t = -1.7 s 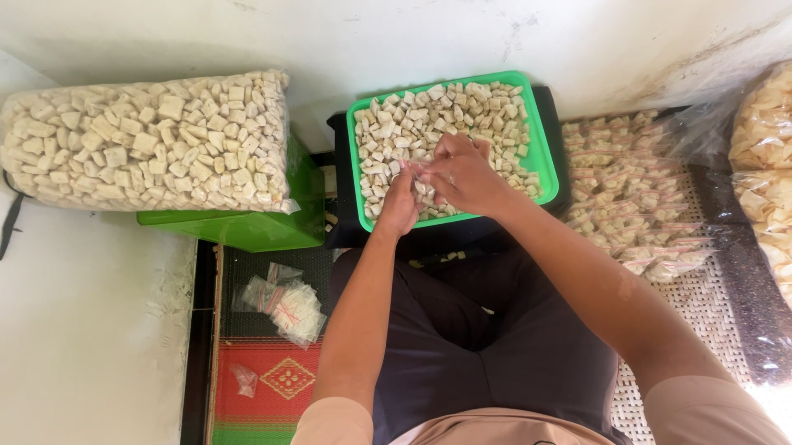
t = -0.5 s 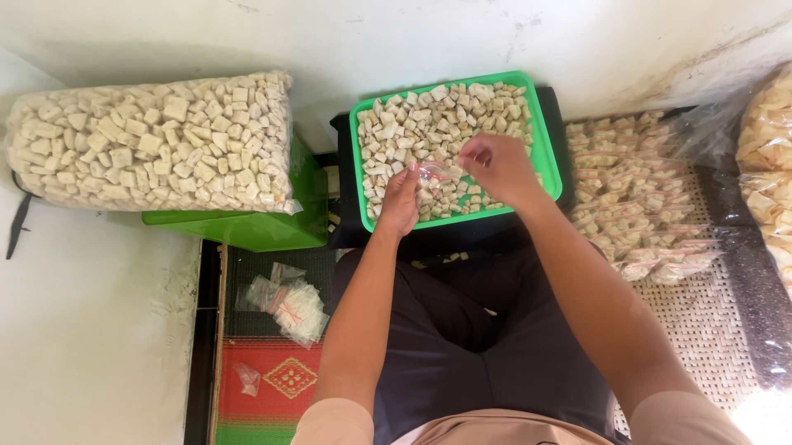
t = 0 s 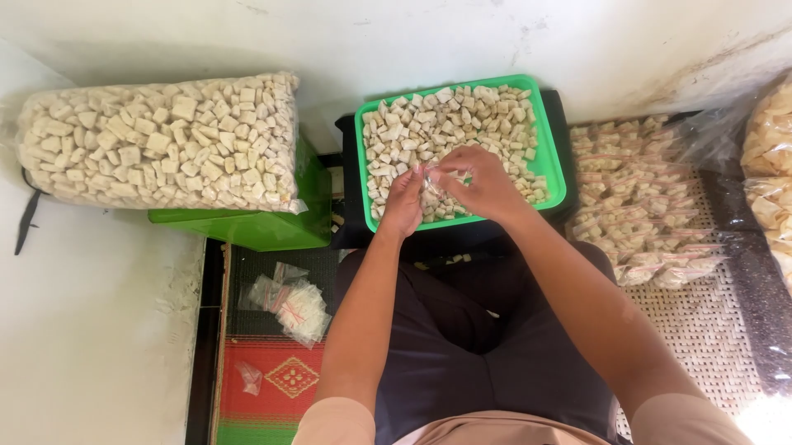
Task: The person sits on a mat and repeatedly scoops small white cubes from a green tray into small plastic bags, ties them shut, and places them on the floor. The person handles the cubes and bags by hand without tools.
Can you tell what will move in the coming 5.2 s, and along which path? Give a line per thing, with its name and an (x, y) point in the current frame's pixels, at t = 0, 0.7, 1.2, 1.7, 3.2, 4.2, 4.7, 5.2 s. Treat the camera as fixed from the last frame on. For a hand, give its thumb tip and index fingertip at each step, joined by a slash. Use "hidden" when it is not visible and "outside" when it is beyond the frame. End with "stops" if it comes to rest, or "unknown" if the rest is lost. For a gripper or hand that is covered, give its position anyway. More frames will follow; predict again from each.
left hand: (417, 165)/(435, 166) (401, 163)/(433, 167) (410, 160)/(436, 176) (405, 160)/(435, 168) (397, 159)/(434, 166) (402, 161)/(431, 171) (405, 164)/(434, 168) (411, 168)/(437, 171)
right hand: (433, 174)/(433, 176) (437, 199)/(430, 172) (436, 185)/(436, 171) (452, 199)/(448, 200) (429, 185)/(427, 181) (458, 165)/(451, 155) (446, 171)/(439, 171) (447, 187)/(440, 186)

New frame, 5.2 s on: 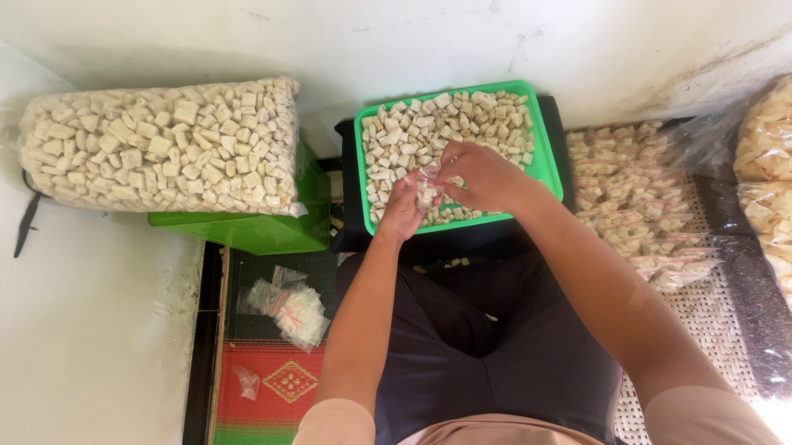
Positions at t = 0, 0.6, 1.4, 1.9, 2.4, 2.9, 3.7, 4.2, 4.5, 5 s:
left hand: (410, 172)/(436, 174) (410, 165)/(428, 175) (412, 167)/(428, 163) (406, 164)/(430, 164) (417, 168)/(436, 176) (386, 163)/(421, 162) (403, 162)/(421, 169) (401, 163)/(420, 168) (404, 165)/(422, 168) (421, 168)/(427, 169)
right hand: (446, 190)/(439, 189) (479, 189)/(473, 179) (445, 174)/(433, 165) (428, 192)/(425, 189) (433, 179)/(436, 182) (454, 207)/(457, 208) (433, 174)/(433, 164) (431, 176)/(431, 168) (427, 181)/(431, 175) (437, 178)/(440, 175)

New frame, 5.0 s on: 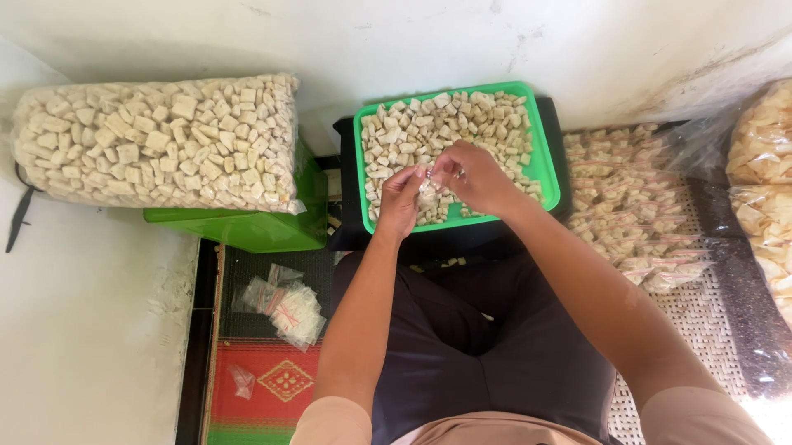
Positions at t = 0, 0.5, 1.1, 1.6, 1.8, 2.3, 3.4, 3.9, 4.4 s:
small clear zip bag: (428, 190) (467, 213) (543, 363) (566, 393) (565, 379) (560, 366) outside (741, 299) (726, 287)
left hand: (420, 167)/(425, 168) (452, 185)/(459, 183) (513, 305)/(506, 300) (510, 310)/(513, 310) (510, 304)/(506, 298) (517, 297)/(518, 300) (674, 287)/(673, 280) (630, 333)/(624, 329) (624, 328)/(629, 324)
right hand: (435, 177)/(438, 174) (472, 204)/(466, 203) (527, 299)/(526, 291) (546, 312)/(532, 310) (545, 305)/(533, 301) (543, 299)/(531, 300) outside/(775, 293) (744, 293)/(737, 286) (733, 286)/(721, 282)

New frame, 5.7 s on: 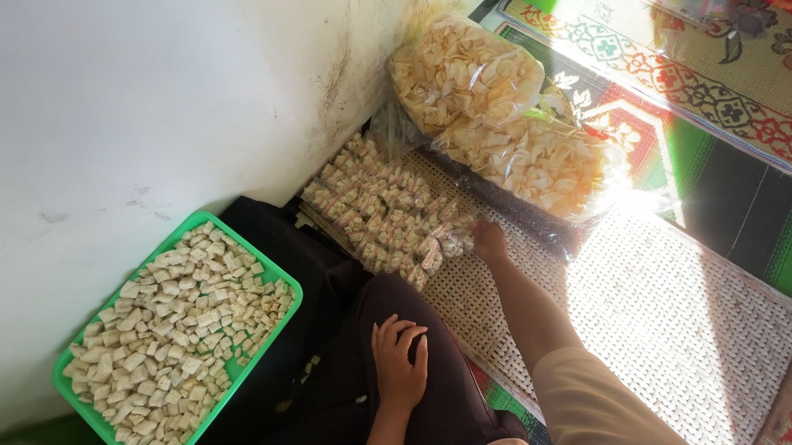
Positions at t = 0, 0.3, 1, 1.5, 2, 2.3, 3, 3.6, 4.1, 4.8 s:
left hand: (423, 339)/(426, 331) (421, 339)/(426, 330) (421, 340)/(426, 330) (375, 361)/(383, 354) outside outside outside outside outside outside
right hand: (480, 224)/(473, 231) (489, 223)/(481, 226) (467, 237)/(469, 230) (396, 271)/(393, 269) outside outside outside outside outside outside

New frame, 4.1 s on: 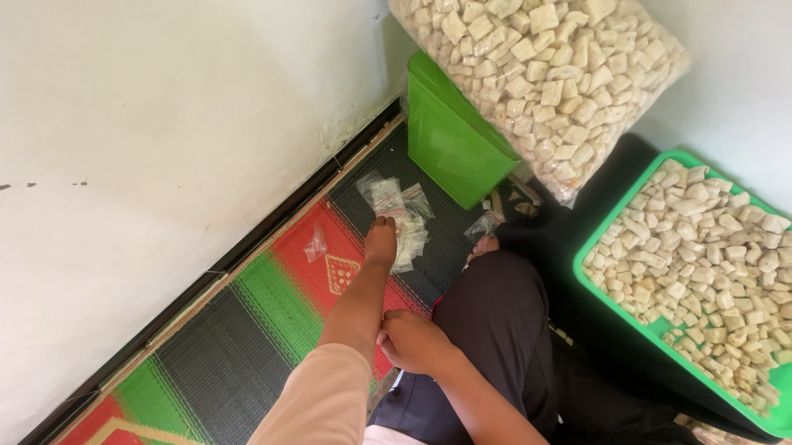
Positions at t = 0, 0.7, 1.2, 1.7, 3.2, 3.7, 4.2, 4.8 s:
small clear zip bag: (387, 222) (419, 244) (555, 352) (462, 299) (404, 250) (530, 356) outside outside
left hand: (383, 239)/(389, 226) (420, 249)/(413, 250) (570, 327)/(573, 330) (474, 303)/(474, 302) (411, 240)/(406, 236) (529, 331)/(528, 321) outside/(683, 442) outside
right hand: (388, 336)/(382, 347) (424, 308)/(410, 307) (578, 364)/(582, 339) (466, 291)/(465, 272) (413, 251)/(412, 238) (541, 340)/(535, 337) (688, 443)/(686, 440) outside

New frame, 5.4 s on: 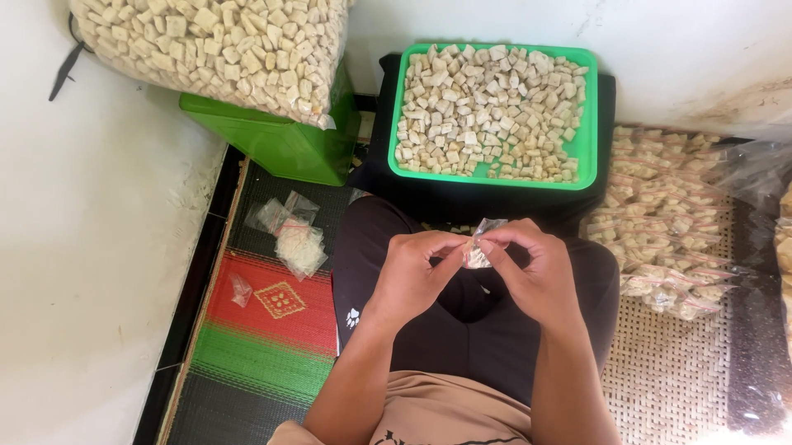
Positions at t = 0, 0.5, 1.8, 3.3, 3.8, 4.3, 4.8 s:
small clear zip bag: (484, 245) (491, 254) (476, 240) (460, 252) (447, 196) (420, 143) (420, 142)
left hand: (461, 249)/(476, 243) (480, 246)/(480, 230) (461, 242)/(465, 219) (479, 286)/(493, 234) (472, 216)/(463, 196) (446, 143)/(422, 128) (448, 147)/(421, 127)
right hand: (478, 243)/(478, 246) (479, 242)/(479, 249) (481, 242)/(490, 255) (484, 290)/(451, 263) (475, 215)/(454, 190) (453, 118)/(475, 89) (466, 146)/(464, 121)

